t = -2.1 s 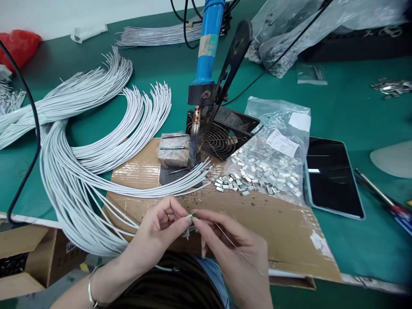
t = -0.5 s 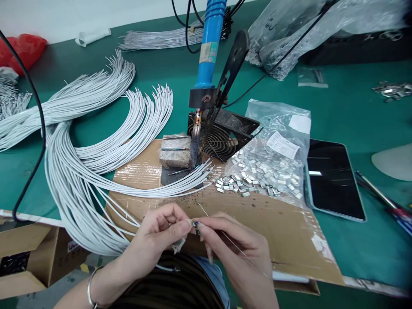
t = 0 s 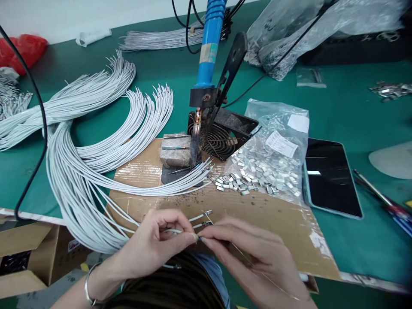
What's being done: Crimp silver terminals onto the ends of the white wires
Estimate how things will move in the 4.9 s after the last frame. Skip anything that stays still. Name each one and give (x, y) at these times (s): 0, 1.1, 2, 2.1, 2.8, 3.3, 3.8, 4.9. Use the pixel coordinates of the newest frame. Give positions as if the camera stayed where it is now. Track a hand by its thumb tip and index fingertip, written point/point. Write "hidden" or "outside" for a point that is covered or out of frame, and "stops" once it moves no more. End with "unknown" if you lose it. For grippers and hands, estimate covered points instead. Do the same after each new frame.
thin solder wire: (248, 260) (220, 239) (235, 214) (232, 211) (227, 217) (239, 214) (238, 216) (231, 216)
white cable: (173, 231) (176, 221) (171, 199) (171, 198) (172, 196) (173, 199) (175, 200) (174, 190)
silver terminal: hidden hidden (198, 194) (197, 194) (194, 193) (202, 196) (198, 198) (194, 186)
left hand: (199, 233)/(191, 244) (188, 211)/(189, 223) (188, 193)/(186, 200) (188, 192)/(185, 200) (190, 190)/(185, 198) (192, 193)/(188, 200) (197, 196)/(192, 202) (194, 185)/(188, 192)
right hand: (202, 235)/(196, 242) (199, 211)/(188, 221) (202, 193)/(199, 193) (200, 193)/(197, 192) (202, 200)/(195, 195) (207, 194)/(205, 194) (200, 195)/(198, 197) (216, 194)/(216, 210)

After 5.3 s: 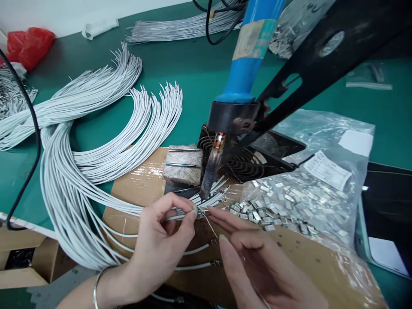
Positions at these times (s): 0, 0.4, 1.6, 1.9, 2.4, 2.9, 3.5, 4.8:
thin solder wire: (243, 270) (240, 260) (241, 254) (241, 254) (244, 256) (244, 256) (246, 259) (247, 259)
white cable: (175, 218) (176, 212) (177, 206) stops
silver terminal: (203, 211) (204, 206) (203, 200) stops
left hand: (199, 214)/(193, 220) (196, 209)/(193, 216) (195, 202)/(194, 208) (194, 201)/(194, 207) stops
right hand: (220, 237)/(222, 256) (217, 229)/(220, 246) (217, 218)/(220, 239) (217, 218)/(220, 238) (220, 218)/(223, 239) (220, 219)/(224, 241) (218, 218)/(221, 238) (213, 219)/(216, 234)

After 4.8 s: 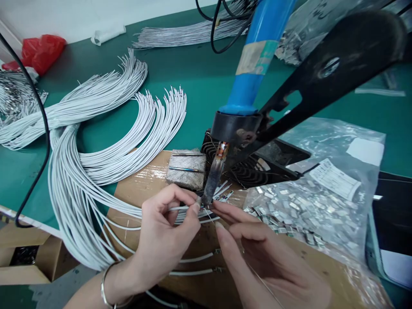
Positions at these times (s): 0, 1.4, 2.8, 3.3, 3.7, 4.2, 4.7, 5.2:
thin solder wire: (250, 267) (253, 272) (256, 271) (256, 270) (255, 270) (251, 270) (296, 268) outside
white cable: (178, 209) (180, 210) (181, 212) (181, 211) (181, 211) (181, 211) (178, 219) (191, 277)
silver terminal: (208, 206) (210, 208) (212, 209) (213, 210) (213, 210) (213, 211) (209, 219) (229, 294)
left hand: (198, 207)/(196, 210) (198, 206)/(196, 212) (199, 207)/(197, 214) (198, 205)/(198, 215) (199, 205)/(198, 215) (198, 206)/(197, 215) (197, 211)/(193, 220) (183, 234)/(192, 222)
right hand: (216, 225)/(218, 240) (218, 221)/(219, 239) (217, 221)/(218, 237) (218, 221)/(217, 236) (217, 220)/(217, 233) (217, 225)/(216, 235) (314, 241)/(284, 252) (292, 253)/(277, 243)

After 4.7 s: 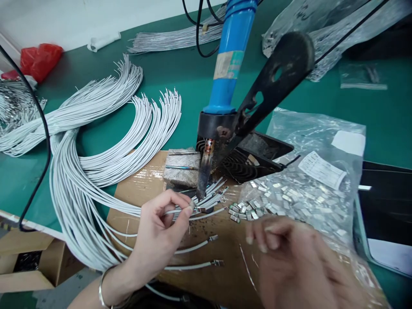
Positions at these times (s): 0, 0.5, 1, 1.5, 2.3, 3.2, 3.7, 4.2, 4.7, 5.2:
thin solder wire: (283, 253) (342, 305) (293, 295) outside outside outside outside outside outside outside
white cable: (173, 212) (188, 272) (194, 274) stops
white cable: (196, 218) (196, 218) (189, 239) (181, 308) (169, 274) (172, 269) (169, 268) (166, 267) (167, 272) (164, 270)
silver terminal: (199, 209) (219, 271) (215, 253) stops
left hand: (193, 206)/(190, 215) (181, 230)/(190, 218) (169, 236)/(176, 242) outside (199, 274)/(185, 273) (200, 265)/(181, 269) (197, 261)/(182, 268) (193, 261)/(179, 272) (195, 268)/(177, 275) (187, 264)/(173, 269)
right hand: (298, 227)/(273, 239) (284, 242)/(271, 235) (235, 226)/(233, 228) (253, 247)/(258, 246) (197, 269)/(190, 265) (201, 269)/(193, 266) (201, 267)/(192, 264) (231, 265)/(218, 263) (210, 281)/(190, 275) (209, 272)/(200, 261)

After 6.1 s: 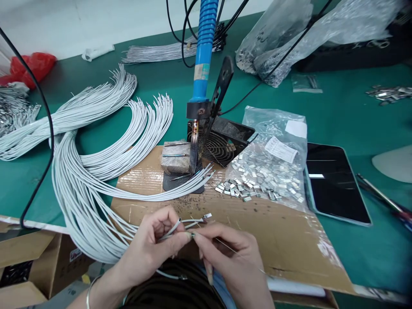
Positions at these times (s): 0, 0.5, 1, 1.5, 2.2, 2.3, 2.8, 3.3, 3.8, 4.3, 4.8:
thin solder wire: (230, 249) (241, 254) (220, 261) (234, 250) (232, 245) (228, 251) (233, 247) (239, 248) (245, 245) (242, 242) (240, 237)
white cable: (171, 231) (171, 233) (175, 233) (170, 231) (171, 228) (170, 228) (170, 227) (170, 227) (171, 226) (173, 225) (176, 224)
silver terminal: hidden hidden hidden hidden hidden hidden hidden hidden (210, 225) (202, 219) (202, 219)
left hand: (193, 231)/(179, 238) (195, 226)/(182, 239) (188, 219)/(182, 240) (198, 225)/(187, 228) (188, 217)/(185, 227) (189, 216)/(185, 227) (190, 216)/(185, 228) (192, 216)/(185, 227) (190, 216)/(185, 228) (191, 217)/(188, 226) (195, 215)/(192, 224)
right hand: (191, 232)/(186, 240) (196, 234)/(191, 244) (196, 233)/(191, 234) (210, 228)/(198, 225) (198, 225)/(193, 226) (198, 227)/(192, 228) (201, 226)/(196, 222) (207, 231)/(201, 220) (211, 223)/(209, 223) (206, 219)/(202, 216) (204, 217)/(201, 212)

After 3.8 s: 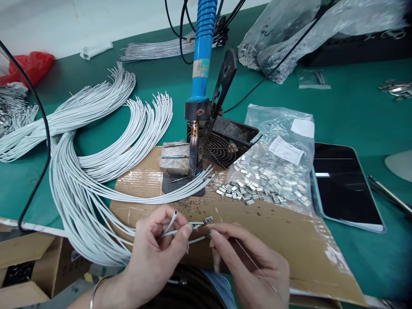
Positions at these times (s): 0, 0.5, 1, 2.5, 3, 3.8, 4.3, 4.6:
thin solder wire: (248, 256) (244, 253) (242, 246) (223, 208) (227, 209) (227, 210) (230, 212) (231, 211)
white cable: (169, 233) (172, 232) (174, 230) (171, 190) stops
silver terminal: (210, 232) (202, 226) (202, 225) (193, 182) stops
left hand: (189, 221)/(184, 234) (190, 222)/(187, 233) (194, 221)/(191, 230) (187, 184)/(186, 188) (186, 179)/(186, 185) stops
right hand: (211, 230)/(209, 230) (205, 225)/(202, 222) (204, 223)/(201, 218) (211, 193)/(213, 207) (212, 190)/(215, 208) (210, 190)/(214, 206) stops

